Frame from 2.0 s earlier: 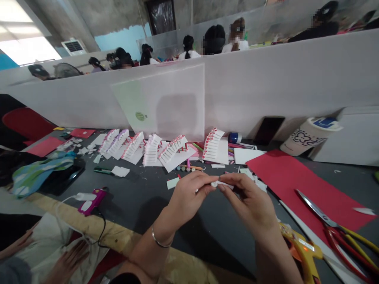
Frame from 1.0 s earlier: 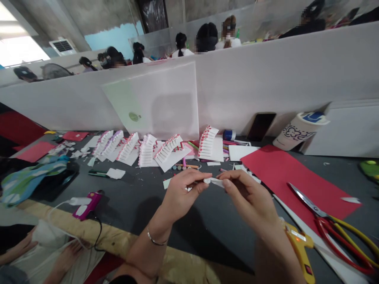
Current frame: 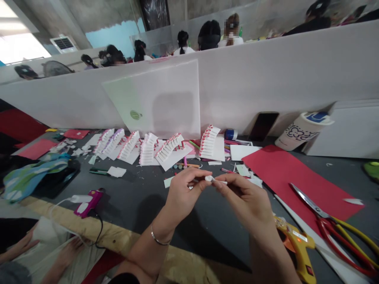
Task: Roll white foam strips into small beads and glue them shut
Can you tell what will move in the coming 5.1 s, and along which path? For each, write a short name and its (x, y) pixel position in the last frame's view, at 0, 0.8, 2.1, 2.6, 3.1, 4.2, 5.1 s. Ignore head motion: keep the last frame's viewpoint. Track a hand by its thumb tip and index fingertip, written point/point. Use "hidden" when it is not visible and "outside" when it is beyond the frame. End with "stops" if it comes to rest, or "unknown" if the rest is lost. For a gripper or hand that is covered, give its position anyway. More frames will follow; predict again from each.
small white rolled foam bead: (209, 178) (209, 185) (211, 180) (211, 182) (211, 182) (208, 180) (219, 230)
left hand: (210, 181)/(211, 176) (217, 189)/(213, 182) (211, 182)/(217, 176) (216, 186)/(212, 181) (217, 188)/(216, 177) (213, 186)/(209, 179) (226, 241)/(224, 234)
right hand: (216, 183)/(214, 184) (215, 186)/(212, 186) (218, 182)/(215, 183) (216, 184)/(212, 183) (217, 183)/(210, 183) (226, 189)/(218, 178) (227, 234)/(221, 231)

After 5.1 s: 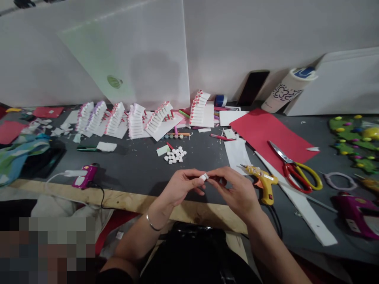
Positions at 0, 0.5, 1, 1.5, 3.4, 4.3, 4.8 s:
small white rolled foam bead: (204, 177) (205, 180) (203, 185) (206, 185) (188, 174) (189, 177) (190, 177)
yellow hot glue gun: (265, 178) (265, 178) (265, 178) (265, 178) (245, 185) (222, 195) (221, 195)
left hand: (209, 182)/(208, 180) (211, 185)/(209, 179) (208, 189)/(208, 191) (211, 188)/(209, 185) (191, 177)/(193, 172) (193, 181)/(194, 177) (193, 182)/(195, 176)
right hand: (210, 179)/(206, 178) (210, 179)/(209, 180) (213, 184)/(205, 185) (212, 181)/(211, 185) (242, 197)/(236, 191) (216, 206)/(216, 199) (212, 206)/(216, 201)

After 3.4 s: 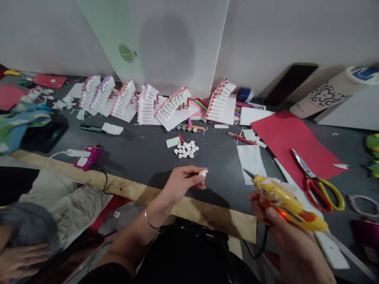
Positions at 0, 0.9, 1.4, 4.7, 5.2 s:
yellow hot glue gun: (283, 201) (248, 206) (248, 207) (305, 178) (293, 185)
right hand: (265, 209)/(255, 199) (229, 211)/(228, 203) (225, 211)/(229, 206) (312, 172)/(290, 176) unknown

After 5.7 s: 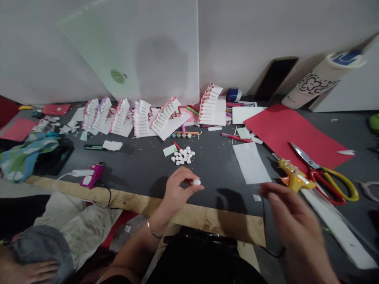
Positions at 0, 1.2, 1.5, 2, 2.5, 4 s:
small white rolled foam bead: (197, 182) (191, 181) (188, 184) (176, 173) (175, 172) (182, 216)
left hand: (204, 187)/(198, 183) (193, 187)/(191, 176) (189, 187)/(191, 183) (173, 178)/(177, 173) (174, 173)/(175, 172) (202, 175)/(201, 178)
right hand: (267, 193)/(262, 186) (193, 182)/(190, 183) (191, 183)/(188, 183) (216, 185)/(218, 191) (216, 186)/(216, 188) (245, 168)/(248, 168)

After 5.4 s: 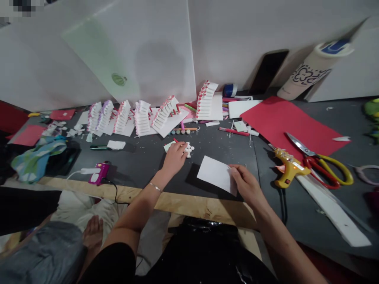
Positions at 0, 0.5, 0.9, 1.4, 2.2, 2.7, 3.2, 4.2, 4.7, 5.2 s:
white rectangular foam sheet: (217, 174) (219, 177) (216, 169) (209, 177) stops
left hand: (186, 152)/(188, 146) (212, 169)/(210, 167) (198, 168)/(201, 169) (196, 181)/(196, 183) (194, 177)/(193, 170) (199, 179)/(203, 171) (223, 205)/(223, 185) (205, 189)/(205, 183) (206, 179)/(204, 178) (206, 173)/(207, 175)
right hand: (231, 169)/(227, 170) (225, 172)/(221, 175) (232, 172)/(228, 173) (227, 185)/(225, 186) (225, 176)/(230, 181) (226, 176)/(229, 172) (234, 181)/(233, 176) (224, 189)/(219, 182) (219, 183)/(218, 181) (216, 176)/(213, 175)

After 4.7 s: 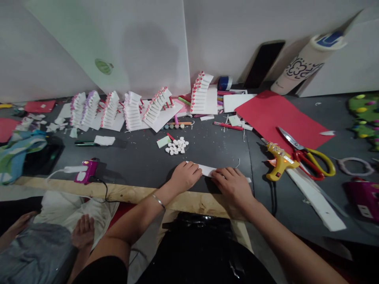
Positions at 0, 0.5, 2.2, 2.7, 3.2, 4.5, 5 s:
white rectangular foam sheet: (207, 170) (204, 171) (172, 153) (170, 147) (174, 144) (185, 150) (186, 151)
scissors with red and yellow handles: (300, 149) (300, 149) hidden hidden hidden (222, 195) (219, 195)
left hand: (201, 175)/(198, 174) (200, 169)/(201, 171) (175, 151)/(173, 148) (174, 146)/(171, 141) (180, 147)/(175, 139) (188, 157)/(180, 138) (193, 155)/(189, 142)

